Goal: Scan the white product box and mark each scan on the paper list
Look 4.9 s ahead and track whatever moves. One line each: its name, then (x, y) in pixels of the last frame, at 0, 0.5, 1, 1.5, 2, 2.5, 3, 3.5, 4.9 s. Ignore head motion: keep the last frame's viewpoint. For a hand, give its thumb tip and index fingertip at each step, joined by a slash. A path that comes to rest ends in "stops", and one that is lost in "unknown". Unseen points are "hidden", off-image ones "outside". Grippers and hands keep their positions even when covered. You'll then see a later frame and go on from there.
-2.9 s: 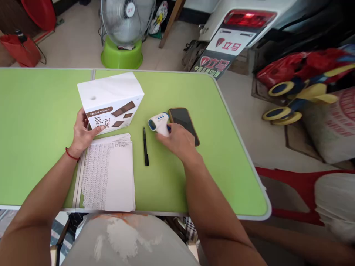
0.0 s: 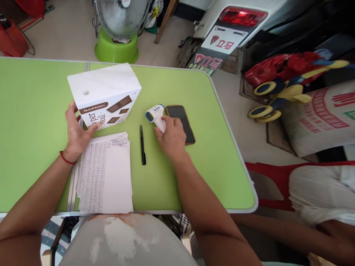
black pen: (143, 145) (144, 144) (152, 143) stops
left hand: (102, 126)/(82, 106) (119, 152)/(118, 150) (118, 154)/(123, 145) stops
right hand: (156, 127)/(161, 119) (143, 136)/(137, 132) (142, 132)/(132, 136) (133, 141)/(132, 141) (131, 141)/(130, 142) (133, 140)/(132, 141) stops

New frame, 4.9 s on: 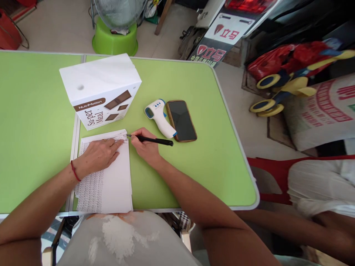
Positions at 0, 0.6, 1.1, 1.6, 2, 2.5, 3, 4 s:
white NutriMotion product box: (101, 91) (101, 91) (101, 91) (101, 91) (100, 92) (111, 106) stops
white and blue handheld scanner: (160, 117) (160, 117) (160, 117) (158, 115) (155, 128) (127, 146) stops
black pen: (150, 140) (153, 140) (139, 140) stops
left hand: (116, 151)/(121, 141) (116, 151)/(121, 141) (117, 149)/(121, 142) (100, 124)/(77, 96) (94, 121)/(85, 109) (99, 120)/(98, 113) stops
right hand: (133, 138)/(133, 139) (136, 135)/(134, 137) (141, 133)/(130, 127) (154, 126)/(162, 116) (140, 141)/(140, 130) (118, 155)/(122, 152) (117, 156)/(119, 153) (118, 156)/(120, 155)

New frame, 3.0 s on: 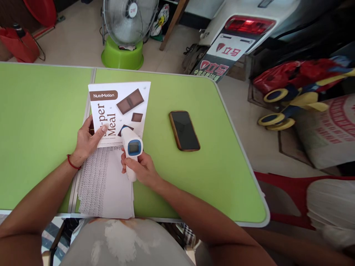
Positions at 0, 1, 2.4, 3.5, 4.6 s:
white NutriMotion product box: (119, 113) (119, 113) (116, 104) stops
white and blue handheld scanner: (132, 151) (131, 151) (159, 127) (161, 130) (161, 130)
black pen: (142, 148) (142, 148) (142, 148) (169, 152) (151, 149)
left hand: (108, 126)/(104, 118) (108, 127)/(104, 118) (104, 126)/(90, 114) (115, 153)/(126, 136) (115, 152)/(123, 152)
right hand: (122, 159)/(124, 158) (123, 160)/(124, 159) (156, 134)/(163, 125) (157, 136)/(151, 136) (134, 145)/(135, 147)

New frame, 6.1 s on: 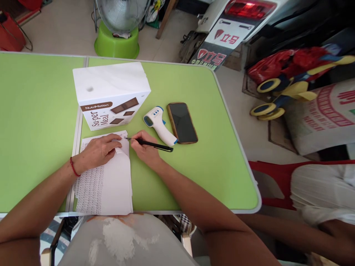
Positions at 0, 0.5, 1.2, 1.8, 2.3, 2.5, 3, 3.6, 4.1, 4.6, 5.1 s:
white NutriMotion product box: (110, 95) (110, 95) (110, 95) (110, 95) (110, 95) (110, 95) (110, 95) (110, 95) (110, 95) (109, 101) (108, 105)
white and blue handheld scanner: (159, 124) (159, 124) (159, 124) (159, 124) (159, 124) (159, 124) (159, 124) (159, 124) (158, 121) (163, 128) (126, 149)
black pen: (150, 144) (154, 144) (151, 143) (157, 146) (142, 141) (142, 137) stops
left hand: (112, 148)/(120, 148) (112, 148)/(120, 148) (113, 147)/(120, 148) (113, 147)/(120, 148) (110, 147)/(118, 148) (110, 148)/(117, 149) (113, 148)/(121, 137) (112, 149)/(118, 146) (113, 147)/(119, 140) unknown
right hand: (132, 140)/(133, 142) (135, 139)/(135, 142) (134, 140)/(134, 141) (140, 135)/(139, 136) (144, 135)/(133, 130) (140, 137)/(131, 135) (125, 147)/(124, 149) (127, 149)/(122, 146) (153, 127)/(162, 117) (146, 140)/(146, 131) (121, 159)/(124, 154)

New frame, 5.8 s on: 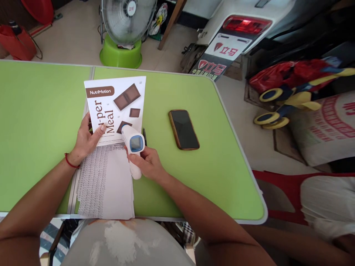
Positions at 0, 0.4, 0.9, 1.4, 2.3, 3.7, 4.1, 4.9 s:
white NutriMotion product box: (115, 110) (116, 110) (116, 111) (116, 108) (113, 101) stops
white and blue handheld scanner: (133, 147) (133, 147) (134, 148) (160, 122) (157, 129) stops
black pen: (145, 140) (145, 140) (145, 140) (145, 140) (149, 148) (151, 149) stops
stack of paper lists: (106, 180) (106, 180) (106, 180) (106, 180) (112, 175) stops
right hand: (128, 155)/(128, 158) (127, 155)/(127, 157) (127, 156)/(125, 154) (153, 132)/(159, 124) (151, 140)/(143, 133) (135, 147)/(136, 149) stops

